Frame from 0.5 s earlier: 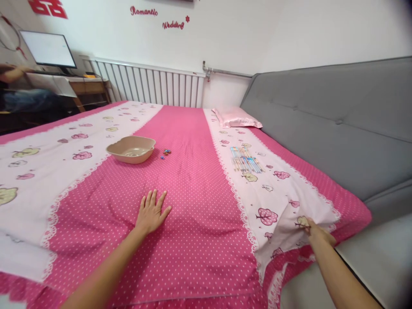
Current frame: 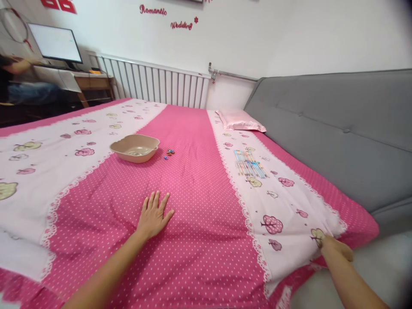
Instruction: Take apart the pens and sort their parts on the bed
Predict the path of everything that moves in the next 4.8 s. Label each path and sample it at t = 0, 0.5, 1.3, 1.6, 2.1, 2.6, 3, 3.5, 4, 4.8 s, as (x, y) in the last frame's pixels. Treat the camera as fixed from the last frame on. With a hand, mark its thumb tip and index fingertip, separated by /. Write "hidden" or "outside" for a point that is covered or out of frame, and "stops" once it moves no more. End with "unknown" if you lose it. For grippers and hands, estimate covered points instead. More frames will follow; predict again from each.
left hand: (172, 211)/(168, 194) (181, 242)/(190, 219) (194, 127)/(192, 116) (195, 137)/(190, 120) (190, 141)/(188, 128) (192, 141)/(188, 128) (193, 140)/(187, 127) (192, 141)/(186, 130) (199, 159)/(197, 157) (202, 167)/(202, 162)

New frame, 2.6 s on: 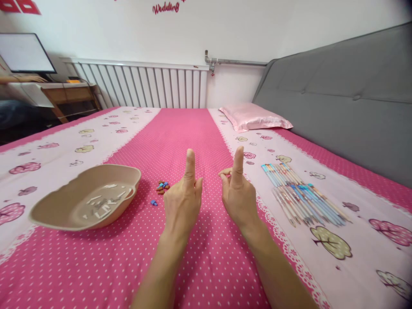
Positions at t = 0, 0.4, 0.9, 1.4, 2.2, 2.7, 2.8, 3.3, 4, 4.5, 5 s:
pale pink pen: hidden hidden hidden hidden (229, 225) (225, 204) (225, 203) (223, 204) (226, 207) (228, 205) (229, 201)
pale pink pen: hidden hidden hidden hidden (218, 205) (220, 214) stops
left hand: (200, 180)/(189, 155) (202, 180)/(187, 153) (201, 178)/(184, 155) (217, 206)/(211, 197) (224, 219)/(221, 204) (224, 216)/(223, 207) (221, 214)/(220, 205) (219, 213)/(220, 209) (218, 209)/(230, 227) (229, 218)/(228, 220) (224, 213)/(228, 221)
right hand: (226, 179)/(238, 149) (223, 179)/(232, 149) (267, 189)/(276, 183) (286, 197)/(287, 194) (220, 204)/(221, 204) (226, 197)/(226, 198) (227, 195)/(227, 200) (234, 190)/(237, 198) (238, 193)/(232, 193) (228, 200)/(233, 200) (232, 200)/(230, 189)

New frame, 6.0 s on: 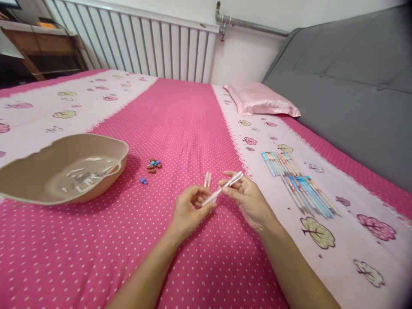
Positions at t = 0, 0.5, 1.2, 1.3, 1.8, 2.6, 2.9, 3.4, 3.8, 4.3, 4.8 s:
pale pink pen: (222, 189) (223, 187) (224, 186) (224, 185) (229, 180) (239, 176) (235, 177) (230, 177) (231, 185) (223, 190) (210, 191)
white pen refill: hidden hidden hidden hidden (216, 187) (220, 186) (244, 172) (202, 178) (193, 183) stops
pale pink pen grip: hidden hidden hidden hidden hidden (210, 194) (192, 181) (210, 194) (200, 187) (198, 187) (204, 196)
left hand: (218, 203)/(211, 197) (209, 191)/(211, 204) (207, 190)/(211, 209) (207, 191)/(212, 203) (209, 194)/(212, 199) (209, 193)/(210, 207) (193, 182)/(199, 190) (209, 194)/(213, 201) (198, 188)/(200, 191) (201, 189)/(198, 189) (212, 200)/(211, 192)
right hand: (222, 188)/(226, 173) (224, 186)/(227, 172) (225, 184)/(228, 170) (225, 183)/(229, 170) (228, 181)/(232, 170) (231, 177)/(234, 183) (258, 165)/(259, 171) (225, 177)/(221, 180) (224, 184)/(226, 185) (217, 189)/(216, 184) (210, 190)/(207, 196)

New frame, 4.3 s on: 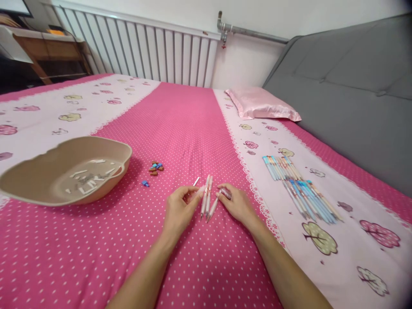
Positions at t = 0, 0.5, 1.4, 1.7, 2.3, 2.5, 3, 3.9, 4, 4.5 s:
pale pink pen: (225, 193) (212, 194) (187, 184) stops
pale pink pen: (215, 203) (215, 203) (215, 204) (215, 206) (219, 192) (221, 191) (218, 197) (220, 189) stops
pale pink pen grip: (200, 190) (206, 199) hidden hidden (181, 194) stops
left hand: (203, 192)/(200, 192) (214, 203)/(212, 195) (187, 189)/(185, 177) (211, 203)/(208, 190) (211, 202)/(212, 195) (212, 202)/(215, 198) (211, 197)/(220, 211) (203, 193)/(207, 196) (210, 200)/(207, 190) (200, 191)/(205, 209)
right hand: (218, 192)/(218, 187) (212, 194)/(209, 199) (220, 193)/(215, 192) (218, 191)/(223, 194) (231, 179)/(230, 183) (232, 179)/(229, 182) (233, 178)/(230, 177) (239, 175)/(236, 175) stops

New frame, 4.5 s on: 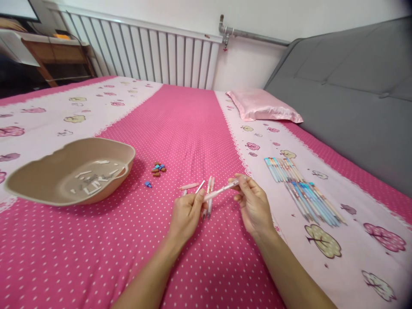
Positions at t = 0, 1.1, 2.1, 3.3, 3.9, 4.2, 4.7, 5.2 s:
pale pink pen: (222, 190) (219, 191) (228, 188) (223, 192) (197, 195) (200, 201) stops
pale pink pen: (209, 188) (209, 188) (209, 188) (209, 188) (209, 188) (207, 197) (207, 189) (207, 189)
white pen refill: hidden hidden (220, 190) (186, 188) (192, 182) stops
left hand: (203, 192)/(207, 210) (214, 202)/(211, 192) (205, 191)/(207, 207) (181, 180)/(178, 186) (194, 193)/(192, 189) (195, 193)/(195, 190) (197, 194)/(198, 192) (212, 198)/(210, 189)
right hand: (241, 178)/(237, 176) (241, 178)/(237, 177) (227, 190)/(223, 187) (218, 193)/(220, 180) (210, 205)/(203, 195) (211, 205)/(207, 192) (217, 206)/(211, 200) (208, 206)/(214, 209)

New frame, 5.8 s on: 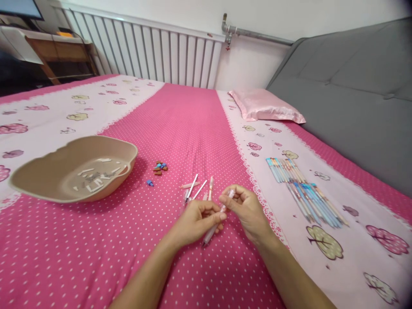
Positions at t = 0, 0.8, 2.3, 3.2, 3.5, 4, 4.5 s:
pale pink pen: (220, 217) (223, 196) (224, 201) (226, 194) (230, 194) (228, 200) (228, 198)
left hand: (228, 215)/(225, 226) (218, 206)/(212, 193) (217, 208)/(217, 219) (216, 205)/(216, 198) (221, 205)/(222, 215) (219, 205)/(223, 219) (215, 198)/(223, 215)
right hand: (221, 199)/(223, 194) (233, 185)/(235, 181) (234, 186)/(235, 181) (227, 187)/(227, 188) (229, 187)/(228, 189) (231, 191)/(228, 187) (231, 195)/(229, 190)

